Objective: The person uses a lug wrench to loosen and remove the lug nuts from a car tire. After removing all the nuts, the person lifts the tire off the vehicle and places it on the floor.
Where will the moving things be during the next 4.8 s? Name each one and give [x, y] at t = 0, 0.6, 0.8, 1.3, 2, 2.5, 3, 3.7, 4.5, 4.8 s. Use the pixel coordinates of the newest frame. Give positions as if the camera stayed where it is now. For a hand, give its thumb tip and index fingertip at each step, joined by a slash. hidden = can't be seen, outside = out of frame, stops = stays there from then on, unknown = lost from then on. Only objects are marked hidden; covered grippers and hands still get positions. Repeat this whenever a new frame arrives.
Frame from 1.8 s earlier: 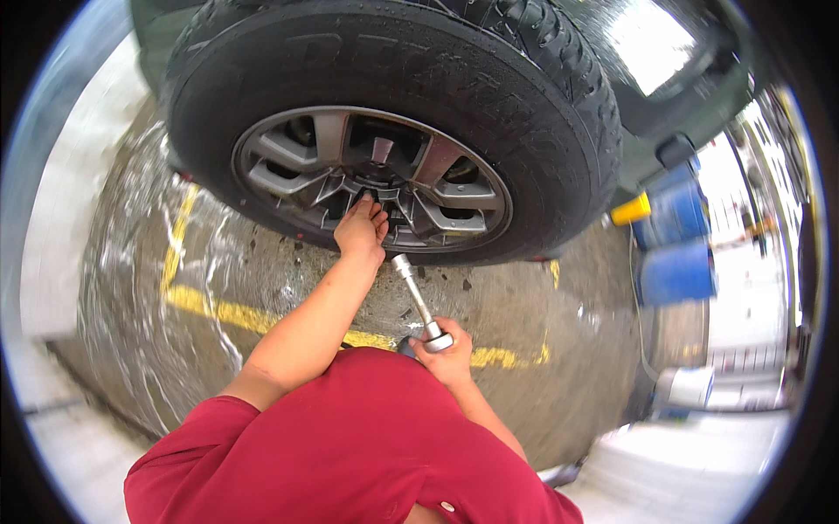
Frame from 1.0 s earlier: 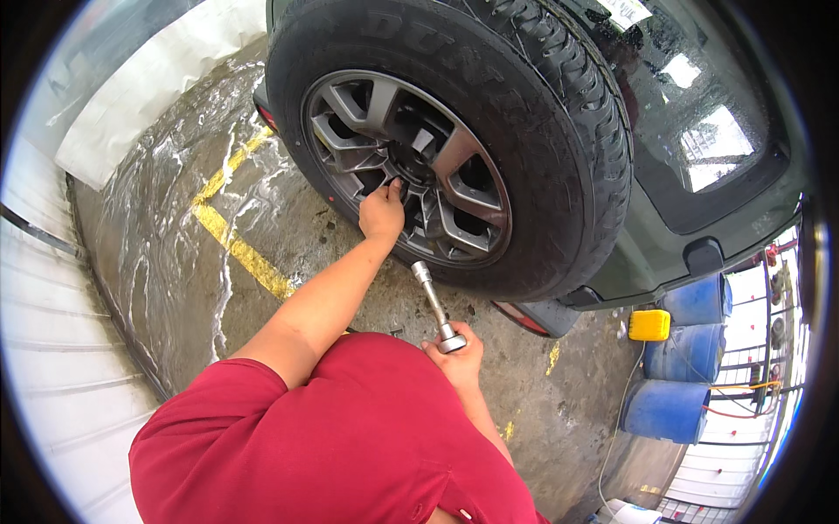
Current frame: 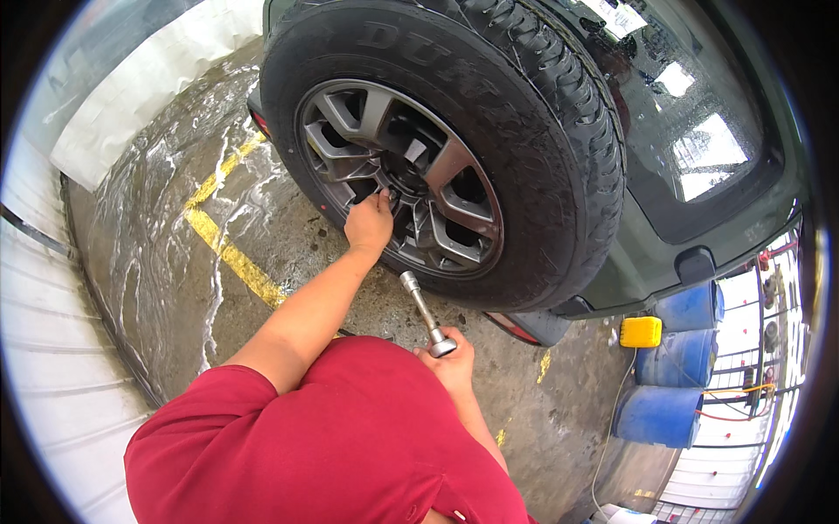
ratchet lug wrench with socket extension: [430, 322] [425, 326] [424, 325] [427, 325] [429, 327] [429, 328] [428, 328] [430, 329] [395, 236] [378, 220]
chrome lug nut: [385, 193] [389, 197] [389, 194] [390, 195] [389, 197] [389, 197] [390, 196] [388, 202] [348, 210] hidden
left hand: [390, 197]/[382, 197] [392, 202]/[384, 203] [394, 201]/[384, 197] [395, 201]/[385, 198] [394, 201]/[384, 201] [395, 200]/[387, 198] [394, 201]/[385, 199] [396, 202]/[385, 203] [370, 189]/[375, 199] [385, 175]/[385, 197]
right hand: [417, 348]/[431, 338] [412, 351]/[426, 340] [412, 352]/[425, 341] [414, 352]/[428, 343] [418, 355]/[431, 345] [418, 355]/[431, 347] [418, 356]/[431, 348] [422, 357]/[434, 347] [363, 251]/[387, 249] [343, 213]/[370, 219]

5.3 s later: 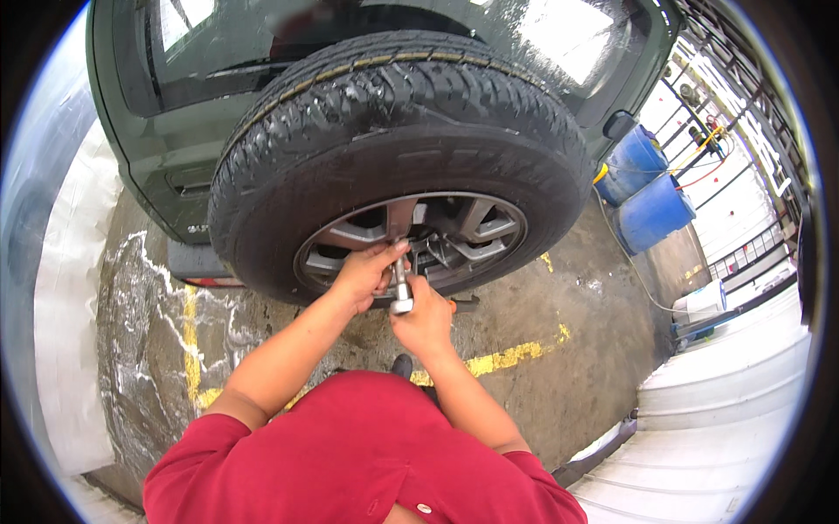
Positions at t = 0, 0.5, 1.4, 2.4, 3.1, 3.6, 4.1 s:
ratchet lug wrench with socket extension: [400, 288] [399, 287] [416, 290] [428, 289] [409, 295] stops
left hand: [402, 243]/[405, 254] [394, 241]/[403, 248] [411, 241]/[419, 252] [422, 249]/[422, 258] [404, 249]/[410, 259] [403, 246]/[408, 254] [398, 241]/[408, 245]
right hand: [393, 302]/[406, 284] [400, 303]/[408, 282] [391, 306]/[403, 292] [403, 304]/[412, 293] [412, 303]/[419, 288] [412, 306]/[417, 288] [404, 308]/[412, 289]

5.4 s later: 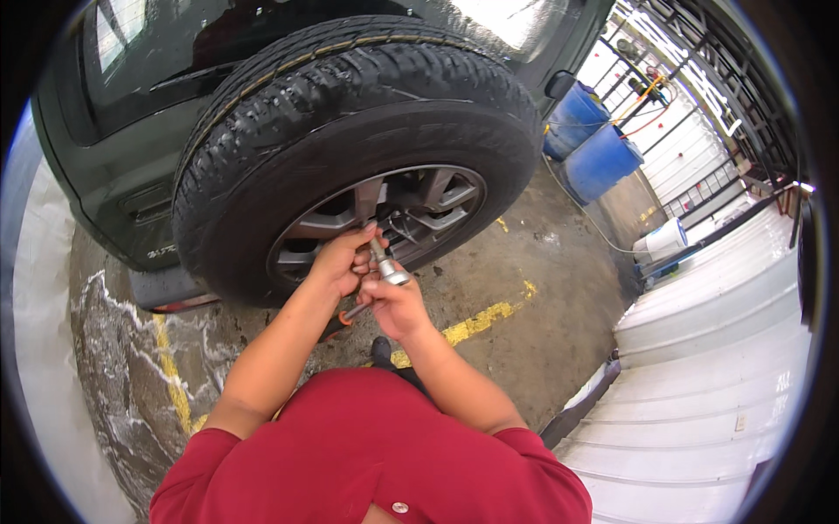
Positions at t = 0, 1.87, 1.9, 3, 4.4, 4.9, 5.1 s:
ratchet lug wrench with socket extension: [388, 269] [419, 289] [420, 286] [424, 254] stops
left hand: [369, 223]/[376, 233] [344, 217]/[349, 217] stops
right hand: [361, 287]/[370, 267] [420, 309]/[420, 281] [425, 308]/[424, 280] [405, 278]/[415, 250] stops

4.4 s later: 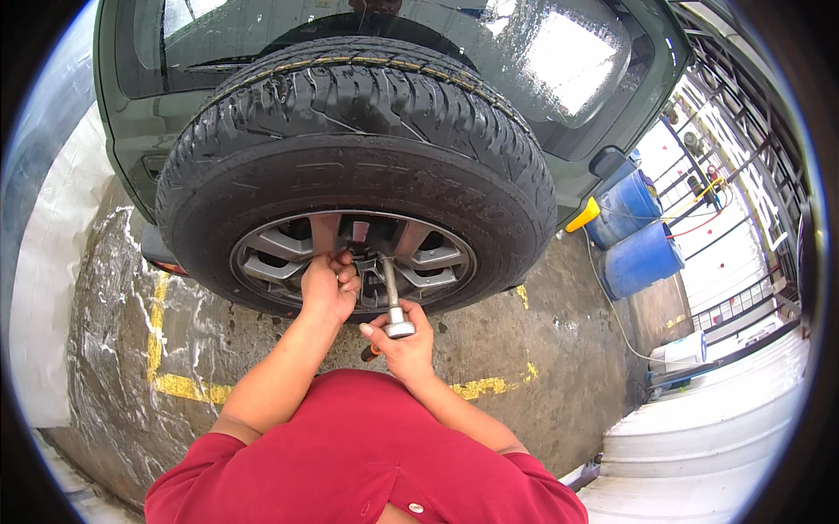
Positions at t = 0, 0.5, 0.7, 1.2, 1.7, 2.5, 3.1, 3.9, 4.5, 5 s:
chrome lug nut: [336, 257] [339, 259] [341, 258] [343, 257] [340, 258] [339, 258] [341, 273] hidden hidden hidden
left hand: [331, 246]/[338, 251] [331, 250]/[337, 254] [331, 247]/[337, 250] [337, 245]/[343, 249] [336, 247]/[341, 248] [329, 250]/[340, 250] [346, 254]/[349, 256] [399, 263]/[393, 277] [390, 262]/[386, 283] [397, 263]/[389, 286]
right hand: [364, 326]/[388, 303] [365, 327]/[389, 304] [367, 327]/[390, 304] [368, 326]/[392, 303] [368, 327]/[391, 302] [367, 326]/[390, 303] [374, 323]/[393, 300] [379, 312]/[395, 297] [386, 322]/[397, 289] [362, 310]/[378, 308]

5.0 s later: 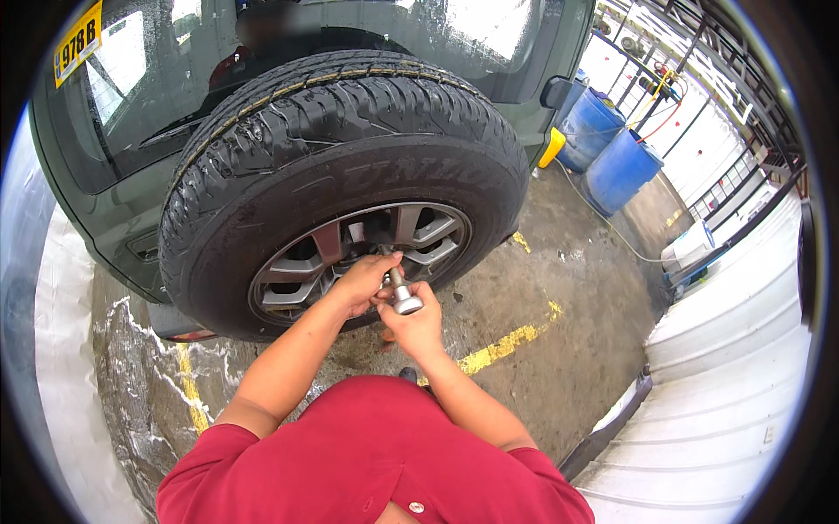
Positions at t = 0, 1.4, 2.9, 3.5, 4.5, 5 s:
ratchet lug wrench with socket extension: [402, 292] [413, 296] [420, 309] [416, 310] [436, 319] [441, 322]
left hand: [399, 250]/[399, 274] [399, 248]/[402, 265] [418, 267]/[415, 282] [412, 258]/[407, 270] [380, 257]/[378, 256] [379, 259]/[378, 259]
right hand: [382, 304]/[396, 297] [394, 303]/[397, 293] [427, 315]/[432, 305] [428, 308]/[428, 300] [418, 339]/[442, 328] [424, 348]/[447, 334]

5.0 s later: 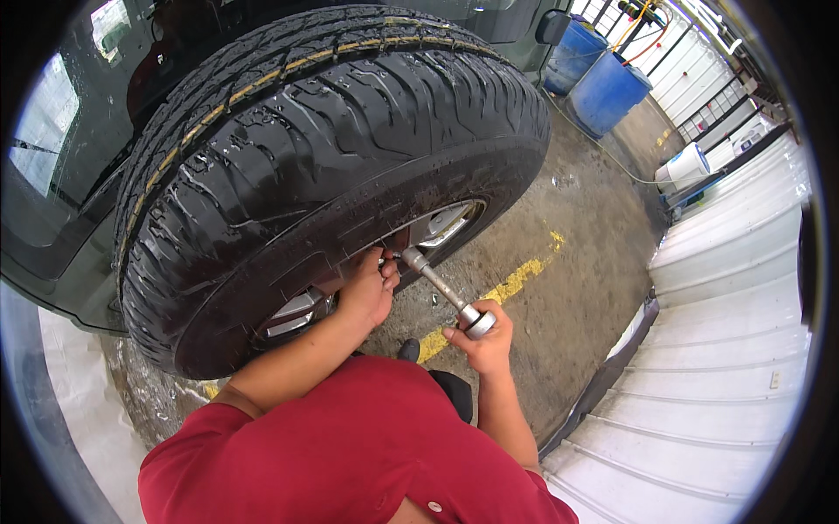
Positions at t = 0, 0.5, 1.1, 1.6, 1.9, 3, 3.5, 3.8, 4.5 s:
ratchet lug wrench with socket extension: [458, 303] [468, 307] [460, 307] [525, 313] [502, 304] [482, 255] [478, 262] stops
right hand: [444, 333]/[466, 314] [466, 329]/[480, 304] [464, 312]/[472, 299] [540, 283]/[515, 270] [501, 262]/[479, 261] [451, 222]/[453, 253] [449, 229]/[446, 264] [446, 226]/[444, 258] [442, 229]/[428, 264]

